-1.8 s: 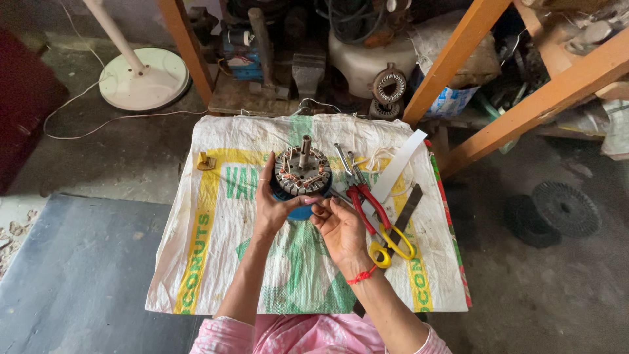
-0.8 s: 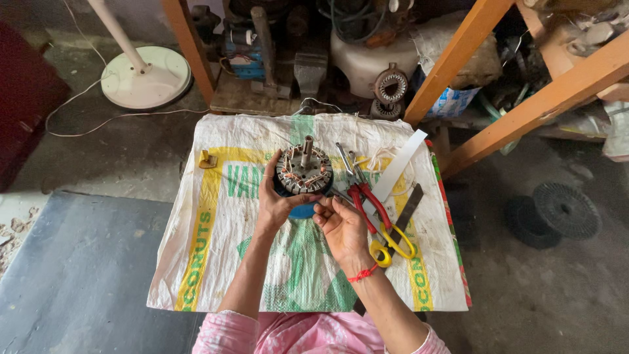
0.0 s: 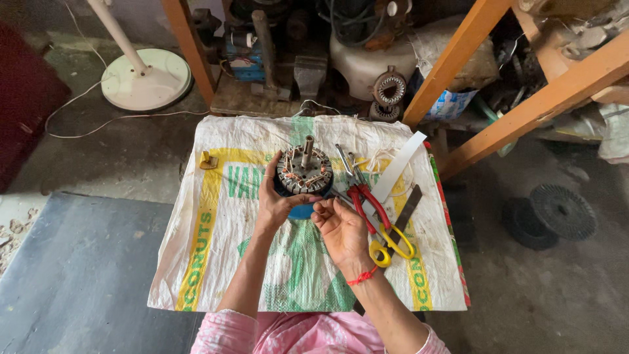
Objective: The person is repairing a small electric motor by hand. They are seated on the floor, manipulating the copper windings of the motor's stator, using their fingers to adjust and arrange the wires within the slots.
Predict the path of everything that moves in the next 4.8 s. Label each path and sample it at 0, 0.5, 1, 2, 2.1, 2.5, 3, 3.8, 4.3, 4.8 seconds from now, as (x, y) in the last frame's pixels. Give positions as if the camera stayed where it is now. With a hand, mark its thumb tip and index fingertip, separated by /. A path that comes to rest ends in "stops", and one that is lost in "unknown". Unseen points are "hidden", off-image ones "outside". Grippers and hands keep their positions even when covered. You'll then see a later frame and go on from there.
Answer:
left hand: (316, 200)/(283, 152) (313, 198)/(282, 152) (311, 198)/(281, 151) (268, 191)/(267, 178) (270, 193)/(268, 181) (274, 194)/(271, 182) (277, 199)/(275, 185) stops

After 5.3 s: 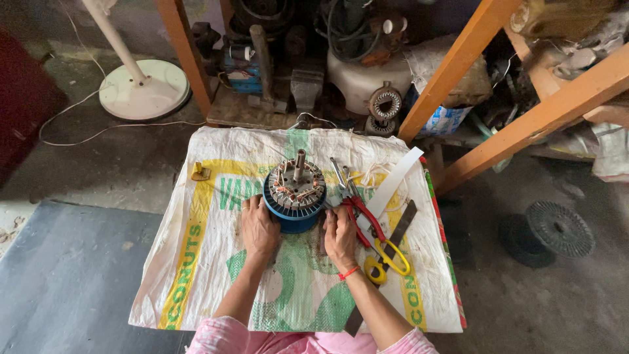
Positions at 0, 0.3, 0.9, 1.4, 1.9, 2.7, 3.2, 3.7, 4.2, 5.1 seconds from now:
left hand: (269, 214)/(267, 197) (270, 213)/(269, 197) (256, 202)/(258, 191) (265, 186)/(276, 191) (272, 204)/(276, 203) (303, 219)/(296, 220) (309, 224)/(302, 219) (305, 220)/(280, 203) (301, 216)/(290, 201) (270, 211)/(262, 198)
right hand: (329, 211)/(331, 216) (329, 211)/(330, 215) (332, 211)/(333, 215) (341, 210)/(338, 213) stops

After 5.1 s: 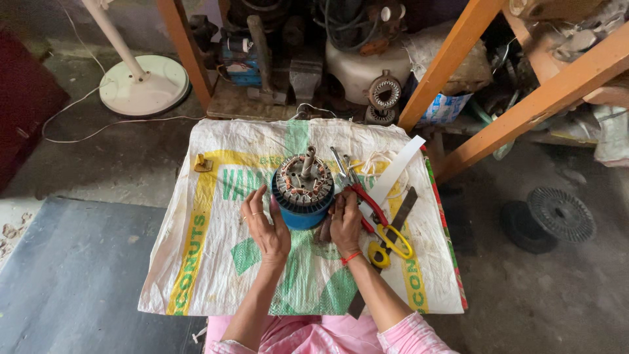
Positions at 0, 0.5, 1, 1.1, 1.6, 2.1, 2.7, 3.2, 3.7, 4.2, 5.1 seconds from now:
left hand: (272, 199)/(263, 186) (281, 193)/(279, 184) (288, 195)/(283, 185) (288, 196)/(285, 185) (289, 194)/(285, 183) (289, 196)/(288, 185) (287, 188)/(285, 187) (285, 183)/(282, 188) (259, 183)/(262, 183) (271, 179)/(277, 168) (273, 175)/(274, 165)

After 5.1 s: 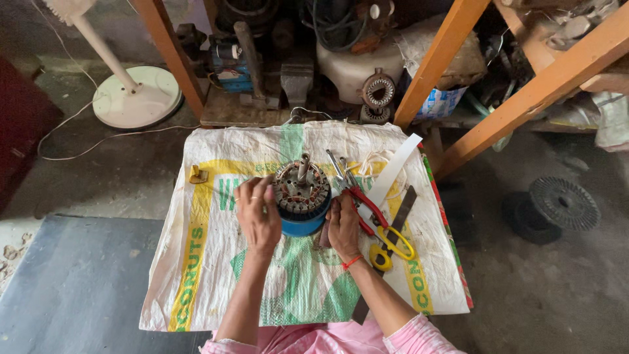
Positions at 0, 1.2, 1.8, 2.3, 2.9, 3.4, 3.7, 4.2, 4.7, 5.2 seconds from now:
left hand: (269, 185)/(269, 175) (249, 192)/(242, 197) (249, 192)/(243, 198) (249, 192)/(243, 196) (248, 191)/(243, 196) (249, 193)/(244, 196) (249, 191)/(247, 197) (252, 191)/(245, 194) (248, 192)/(246, 198) (232, 194)/(235, 194)
right hand: (336, 201)/(334, 205) (337, 201)/(334, 207) (336, 201)/(333, 207) (336, 200)/(334, 207) (336, 200)/(333, 207) (335, 200)/(332, 206) (337, 199)/(334, 206) (337, 201)/(334, 207) (337, 201)/(335, 207) (331, 222)/(330, 220)

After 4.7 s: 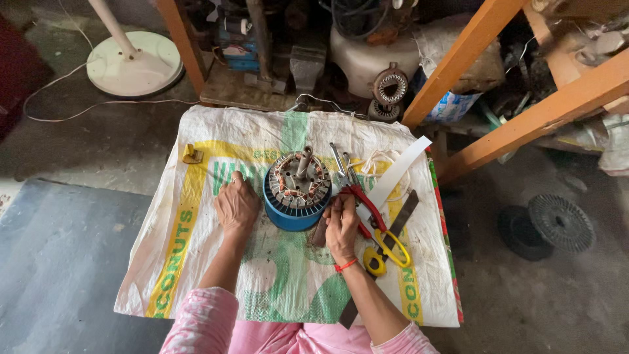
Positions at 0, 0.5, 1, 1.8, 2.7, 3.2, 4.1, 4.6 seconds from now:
left hand: (244, 180)/(241, 185) (226, 181)/(229, 181) (306, 234)/(303, 221) (269, 218)/(269, 225) (288, 222)/(284, 237) (294, 224)/(293, 232) (303, 238)/(297, 252) (300, 245)/(297, 253)
right hand: (337, 200)/(334, 206) (329, 224)/(328, 221) (318, 234)/(315, 227) (378, 203)/(377, 203) (332, 218)/(330, 218) (332, 222)/(336, 210) (337, 203)/(340, 205) (331, 204)/(330, 192)

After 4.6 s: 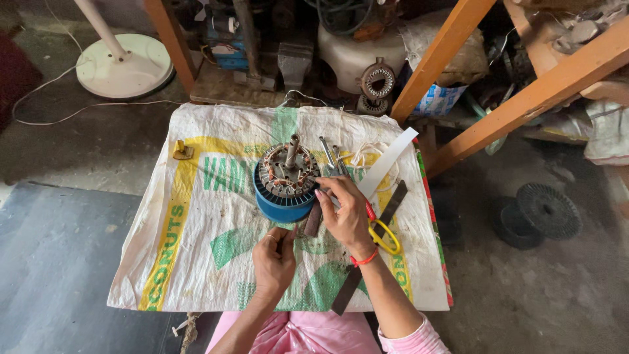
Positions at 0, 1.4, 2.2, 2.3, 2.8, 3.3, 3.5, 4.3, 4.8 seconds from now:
left hand: (292, 233)/(290, 241) (273, 206)/(276, 214) (274, 204)/(276, 210) (273, 202)/(276, 210) (278, 201)/(282, 208) (280, 195)/(281, 202) (280, 194)/(282, 201) (280, 188)/(282, 193) (283, 196)/(281, 197)
right hand: (320, 191)/(319, 179) (311, 206)/(319, 199) (317, 203)/(322, 204) (318, 202)/(322, 204) (314, 197)/(319, 200) (315, 189)/(316, 190) (316, 187)/(316, 189) (315, 191)/(316, 193) (315, 196)/(316, 196)

